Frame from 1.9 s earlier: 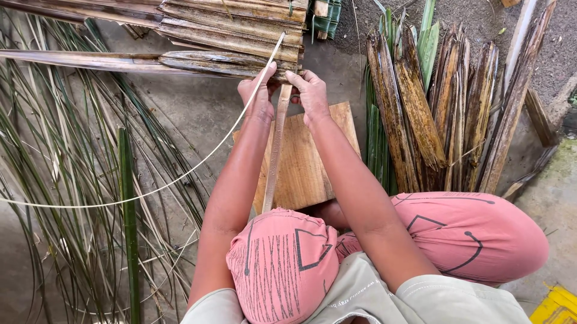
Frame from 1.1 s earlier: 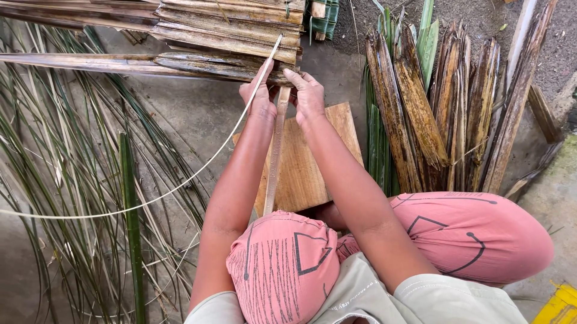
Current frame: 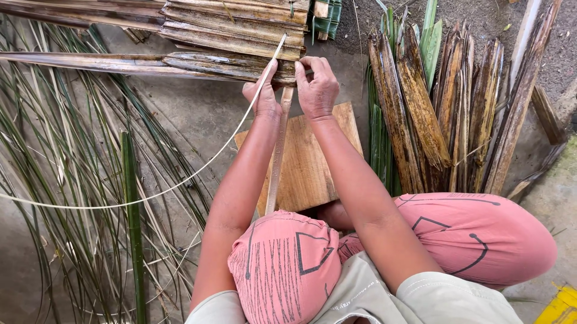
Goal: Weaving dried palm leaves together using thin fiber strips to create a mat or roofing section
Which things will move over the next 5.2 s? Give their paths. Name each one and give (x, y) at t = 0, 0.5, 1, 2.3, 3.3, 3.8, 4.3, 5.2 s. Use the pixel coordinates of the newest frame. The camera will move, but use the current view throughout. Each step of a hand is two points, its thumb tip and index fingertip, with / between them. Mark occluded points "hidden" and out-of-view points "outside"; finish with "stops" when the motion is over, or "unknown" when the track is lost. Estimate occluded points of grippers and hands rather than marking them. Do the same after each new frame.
mottled dried palm leaf: (205, 65) (205, 63) (204, 62) (209, 59) (207, 54) (210, 54) (204, 50) (204, 60)
left hand: (272, 64)/(267, 68) (268, 63)/(267, 63) (267, 62)/(260, 74) (270, 61)/(260, 77) (288, 59)/(277, 68) (279, 60)/(273, 63) (272, 58)/(261, 70) (272, 62)/(261, 73)
right hand: (299, 65)/(300, 63) (297, 71)/(294, 67) (292, 72)/(286, 70) (296, 68)/(297, 72) (290, 65)/(295, 70) (302, 59)/(296, 63) (286, 75)/(290, 79) (295, 61)/(299, 64)

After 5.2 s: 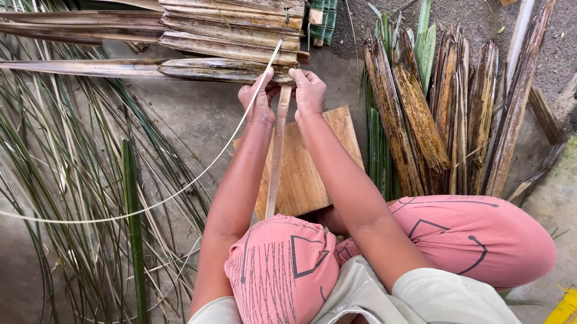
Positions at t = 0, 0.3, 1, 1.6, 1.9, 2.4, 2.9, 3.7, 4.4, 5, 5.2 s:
woven dried palm leaf panel: (232, 32) (234, 33) (235, 32) (236, 34) (236, 35) (238, 36) (234, 37) (235, 38) (232, 34) (225, 45) (224, 47)
left hand: (270, 70)/(259, 81) (267, 64)/(257, 77) (267, 64)/(259, 74) (285, 70)/(273, 76) (256, 66)/(249, 72) (254, 69)/(247, 75) (252, 69)/(246, 71) (251, 60)/(244, 74) (265, 53)/(267, 61) (270, 55)/(272, 62) (270, 57)/(271, 65)
right hand: (293, 69)/(296, 72) (292, 69)/(296, 73) (292, 68)/(297, 76) (292, 66)/(296, 74) (291, 68)/(296, 77) (298, 60)/(297, 64) (292, 62)/(291, 62) (291, 64)/(291, 64) (287, 60)/(304, 47) (457, 113)/(462, 109) (432, 144)/(454, 142)

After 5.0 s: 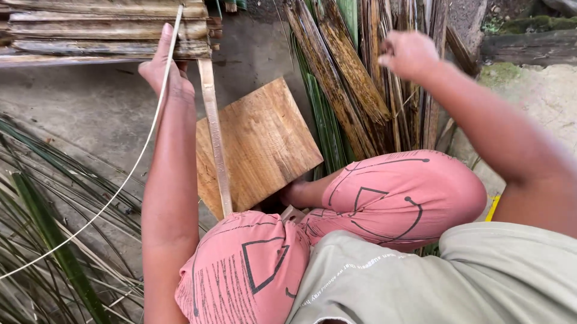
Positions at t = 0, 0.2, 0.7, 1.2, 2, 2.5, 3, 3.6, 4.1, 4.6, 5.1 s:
woven dried palm leaf panel: (108, 22) (109, 26) (98, 16) (108, 7) stops
narrow dried palm leaf: hidden (373, 82) (359, 56) (338, 87) hidden hidden hidden hidden hidden hidden hidden
golden-brown dried palm leaf: (356, 70) (356, 70) (356, 70) (356, 70) (356, 70) (356, 70) (356, 70) (356, 70) (428, 45) outside (242, 118)
left hand: (163, 27)/(170, 35) (163, 29)/(170, 39) (147, 45)/(165, 52) (160, 124)/(162, 117) (257, 121)/(257, 109) (255, 126)/(255, 114) (233, 123)/(234, 113) (240, 121)/(242, 112) (241, 116)/(242, 107) (239, 139)/(238, 129) (172, 127)/(176, 133)
right hand: (384, 57)/(388, 52) (368, 94)/(388, 88) (392, 88)/(393, 87) (381, 95)/(382, 92) unknown

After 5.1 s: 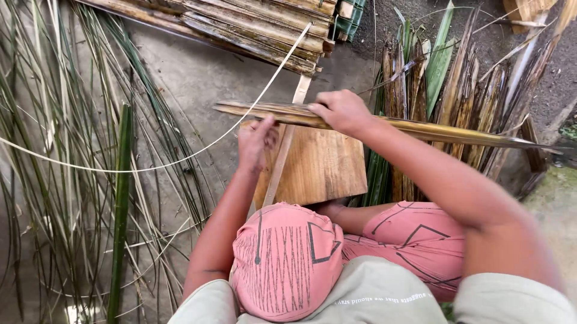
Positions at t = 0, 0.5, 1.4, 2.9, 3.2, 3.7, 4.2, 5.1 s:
golden-brown dried palm leaf: (370, 124) (332, 97) (330, 93) (316, 87) (307, 83) (237, 66) (222, 60) (232, 55)
left hand: (271, 117)/(270, 123) (243, 70)/(242, 82) (295, 76)/(288, 86) (293, 74)/(288, 85) (289, 78)/(287, 102) (157, 75)/(167, 59) (287, 73)/(275, 82) (295, 62)/(280, 73)
right hand: (310, 110)/(320, 114) (309, 99)/(316, 90) (311, 89)/(320, 82) (298, 80)/(303, 80) (299, 77)/(304, 78) (301, 83)/(307, 80) (297, 81)/(302, 78) (306, 82)/(307, 87)

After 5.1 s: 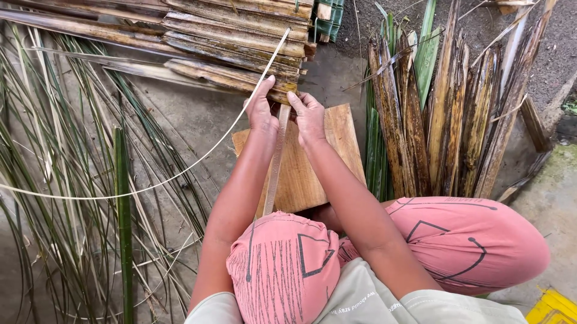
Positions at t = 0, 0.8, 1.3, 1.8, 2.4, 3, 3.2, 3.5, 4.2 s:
right hand: (290, 92)/(292, 97) (287, 94)/(289, 95) (288, 86)/(291, 87) (301, 67)/(302, 65) (291, 74)/(297, 78) (289, 67)/(296, 74) (289, 67)/(296, 74) (292, 62)/(298, 67) (289, 47)/(293, 53)

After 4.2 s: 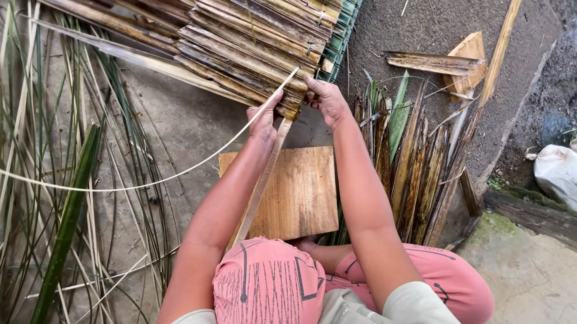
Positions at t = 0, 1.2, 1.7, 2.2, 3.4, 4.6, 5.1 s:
woven dried palm leaf panel: (257, 45) (255, 46) (253, 54) (255, 47) (268, 38) (267, 32) (262, 33)
golden-brown dried palm leaf: (213, 79) (212, 76) (215, 79) (215, 77) (224, 77) (221, 70) (218, 69)
thin green fiber strip: (252, 23) (252, 23) (252, 23) (286, 5) (249, 206) (119, 16) (191, 155)
left hand: (283, 92)/(271, 99) (287, 79)/(273, 92) (282, 86)/(281, 87) (284, 86)/(282, 89) (297, 87)/(284, 94) (296, 77)/(279, 86) (303, 77)/(282, 89)
right hand: (306, 76)/(306, 82) (285, 83)/(303, 81) (264, 41)/(266, 25) (278, 11)/(278, 11) (299, 84)/(305, 85) (308, 82)/(315, 64) (313, 86)/(303, 89)

